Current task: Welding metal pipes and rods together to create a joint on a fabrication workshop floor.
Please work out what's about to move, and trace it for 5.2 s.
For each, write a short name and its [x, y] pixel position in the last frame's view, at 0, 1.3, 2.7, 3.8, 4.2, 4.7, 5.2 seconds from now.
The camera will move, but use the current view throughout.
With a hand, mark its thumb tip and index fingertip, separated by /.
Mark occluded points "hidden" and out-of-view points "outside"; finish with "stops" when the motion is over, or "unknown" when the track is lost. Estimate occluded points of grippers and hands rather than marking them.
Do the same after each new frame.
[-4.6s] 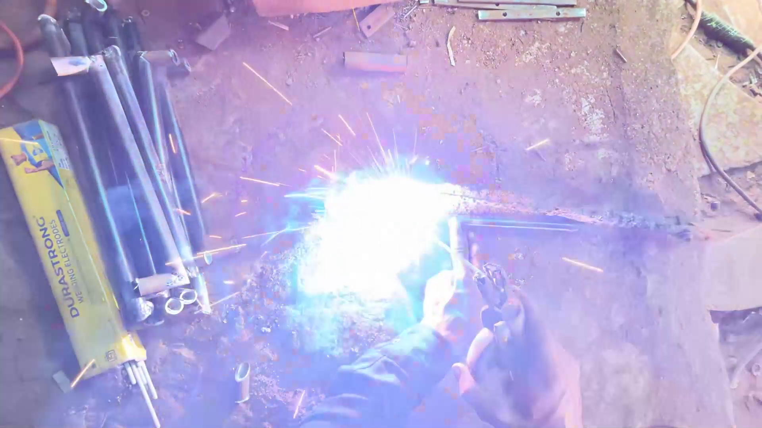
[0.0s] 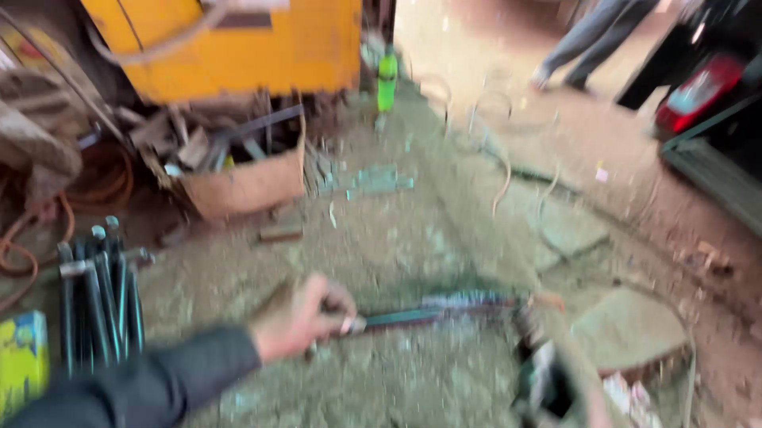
long dark metal pipe with end stub: [411, 317] [381, 326] stops
short metal pipe piece: hidden [449, 345] [450, 327] [449, 325] [448, 326] [446, 326] hidden
black electrode holder with welding rod: [539, 374] outside outside [522, 398] [519, 398] [517, 397] [512, 392]
left hand: [346, 329]/[343, 323] [453, 364]/[448, 357] [451, 342]/[447, 341] stops
right hand: [548, 414]/[563, 367] outside outside [487, 418]/[538, 369] [485, 413]/[528, 364] [482, 416]/[526, 368] [480, 413]/[515, 363]

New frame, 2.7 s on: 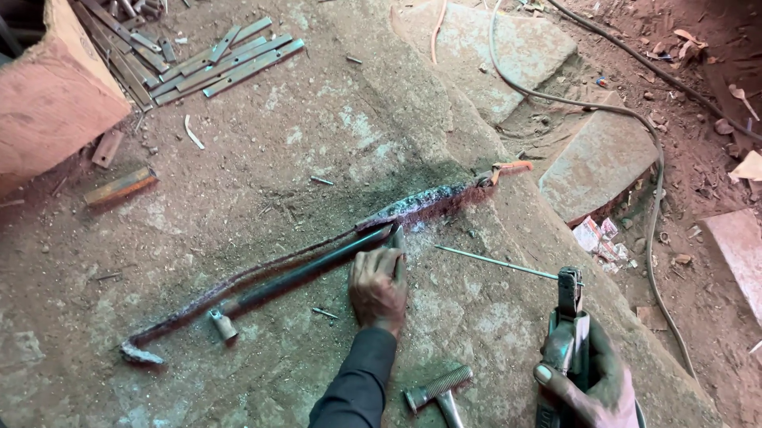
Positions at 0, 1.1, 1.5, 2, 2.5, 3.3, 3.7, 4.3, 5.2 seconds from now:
black electrode holder with welding rod: [566, 345] [493, 331] [489, 331] [487, 330] [480, 328] [485, 331] [495, 329] [482, 327] [485, 328]
right hand: [545, 371]/[579, 318] [452, 360]/[511, 290] [449, 356]/[498, 284] [445, 359]/[496, 291] [443, 359]/[483, 289] [445, 356]/[496, 286] [450, 360]/[502, 294] [446, 355]/[496, 284] [453, 360]/[503, 289]

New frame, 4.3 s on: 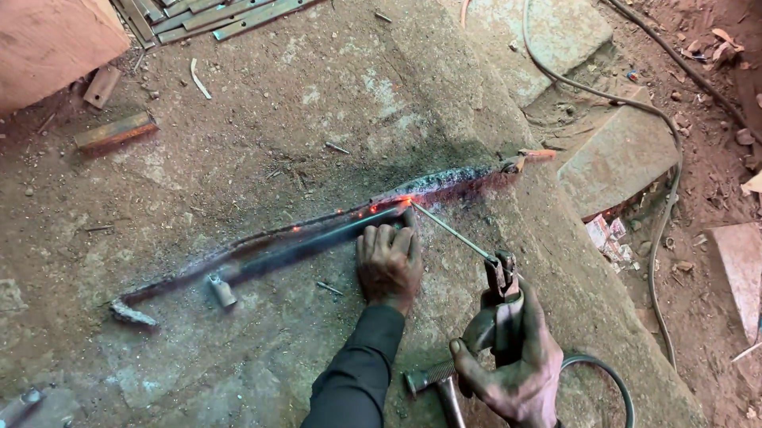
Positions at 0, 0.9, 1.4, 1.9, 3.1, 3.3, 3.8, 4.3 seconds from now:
black electrode holder with welding rod: [505, 319] [505, 318] [524, 326] [510, 322] [509, 316] [512, 324] [518, 319] [519, 304]
left hand: [415, 234]/[409, 237] [415, 234]/[407, 240] [417, 238]/[409, 236] [347, 236]/[336, 230] [324, 238]/[315, 231] stops
right hand: [461, 343]/[526, 275] [467, 347]/[530, 280] [470, 354]/[534, 291] [468, 343]/[533, 284] [468, 340]/[525, 285] [507, 315]/[508, 298] [466, 336]/[537, 283] [466, 320]/[535, 261]

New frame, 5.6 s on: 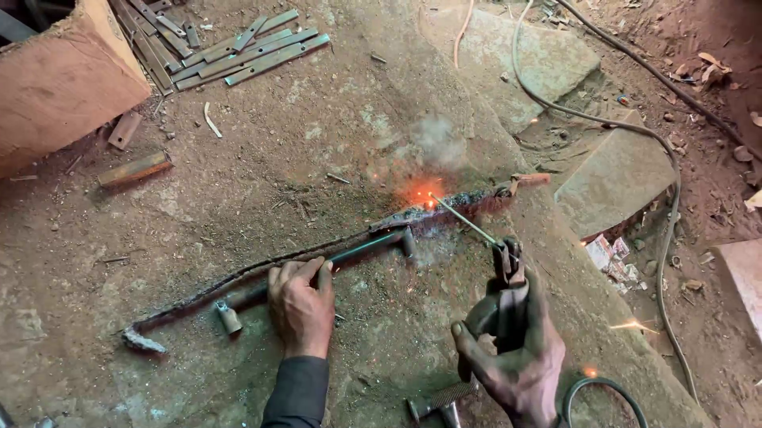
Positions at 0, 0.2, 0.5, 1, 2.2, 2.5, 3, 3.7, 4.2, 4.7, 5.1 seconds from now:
black electrode holder with welding rod: [510, 307] [510, 311] [512, 316] [504, 312] [512, 340] [496, 339] [491, 335] [493, 331] [500, 336] [493, 330] [499, 332]
right hand: [463, 328]/[535, 270] [463, 337]/[534, 277] [460, 341]/[513, 284] [458, 334]/[511, 278] [465, 364]/[523, 302] [453, 366]/[510, 302] [452, 360]/[505, 293] [454, 358]/[509, 291] [452, 359]/[509, 294] [451, 359]/[507, 291] [450, 360]/[494, 297]

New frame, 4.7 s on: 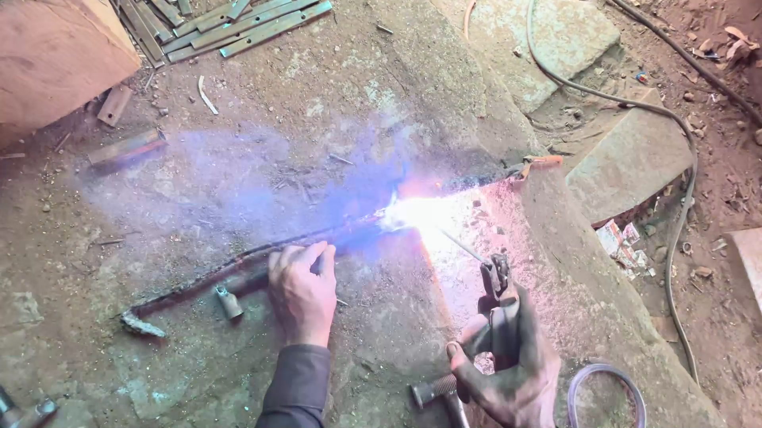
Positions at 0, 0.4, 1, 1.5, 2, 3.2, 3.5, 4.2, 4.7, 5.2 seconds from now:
long dark metal pipe with end stub: [316, 252] [313, 256] [313, 255] [314, 253] [315, 251] [325, 291] [321, 303] [252, 336] [251, 335] [242, 342]
short metal pipe piece: [414, 229] [414, 229] [414, 229] [414, 229] hidden [421, 212] [426, 228] [370, 293] [362, 294] [352, 295]
black electrode holder with welding rod: [502, 321] [509, 323] [499, 322] [502, 324] [526, 328] outside stops
hammer with threaded bolt head: [448, 395] [448, 395] [448, 395] [448, 395] [448, 395] [442, 392] [475, 391] [475, 368] [482, 347] [492, 344]
left hand: [330, 252]/[319, 245] [329, 251]/[319, 244] [329, 250]/[319, 245] [324, 249]/[318, 243] [326, 246]/[319, 242] [349, 271]/[344, 279] [361, 299]/[323, 309] [304, 347]/[266, 329] [304, 347]/[254, 333] [295, 356]/[245, 341]
right hand: [457, 348]/[519, 281] [457, 350]/[505, 287] [454, 347]/[496, 290] [458, 346]/[520, 284] [471, 347]/[520, 293] [445, 424]/[462, 390] [473, 394]/[488, 374] [458, 348]/[449, 307] [461, 323]/[455, 292] [471, 328]/[461, 300]

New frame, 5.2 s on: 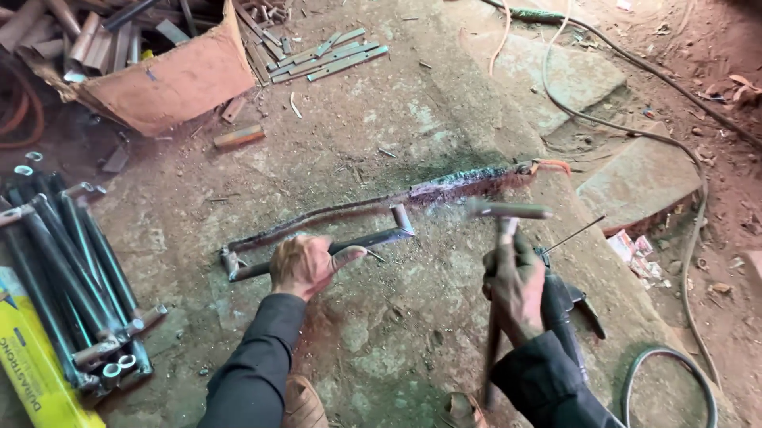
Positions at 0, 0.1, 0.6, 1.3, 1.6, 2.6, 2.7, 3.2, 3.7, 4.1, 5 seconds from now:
long dark metal pipe with end stub: [321, 252] [322, 254] [327, 262] [375, 296] [371, 296] [347, 257] [350, 258] [356, 258] [358, 270] [352, 271] [346, 260]
short metal pipe piece: [402, 219] [404, 221] [407, 225] [434, 241] [430, 239] [417, 207] [424, 212] [434, 290] [434, 251] [441, 271] [431, 270]
hammer with threaded bolt head: [505, 244] [497, 246] [464, 258] [471, 260] [471, 256] [609, 235] [592, 239] [539, 258] [543, 268] [537, 267] [499, 269]
left hand: [360, 259]/[320, 261] [357, 258]/[320, 265] [367, 262]/[332, 270] [400, 278]/[384, 289] [402, 274]/[381, 289] [366, 259]/[340, 271] [372, 263]/[344, 273] [329, 240]/[339, 244] [381, 267]/[372, 255] [387, 270]/[363, 273] [381, 244]/[362, 263]
right hand: [491, 246]/[485, 234] [502, 245]/[501, 227] [462, 265]/[464, 243] [470, 270]/[476, 248] [481, 264]/[487, 239] [595, 236]/[561, 240] [607, 242]/[565, 247] [540, 258]/[517, 269] [542, 268]/[525, 278] [533, 269]/[518, 285] [505, 271]/[491, 289]

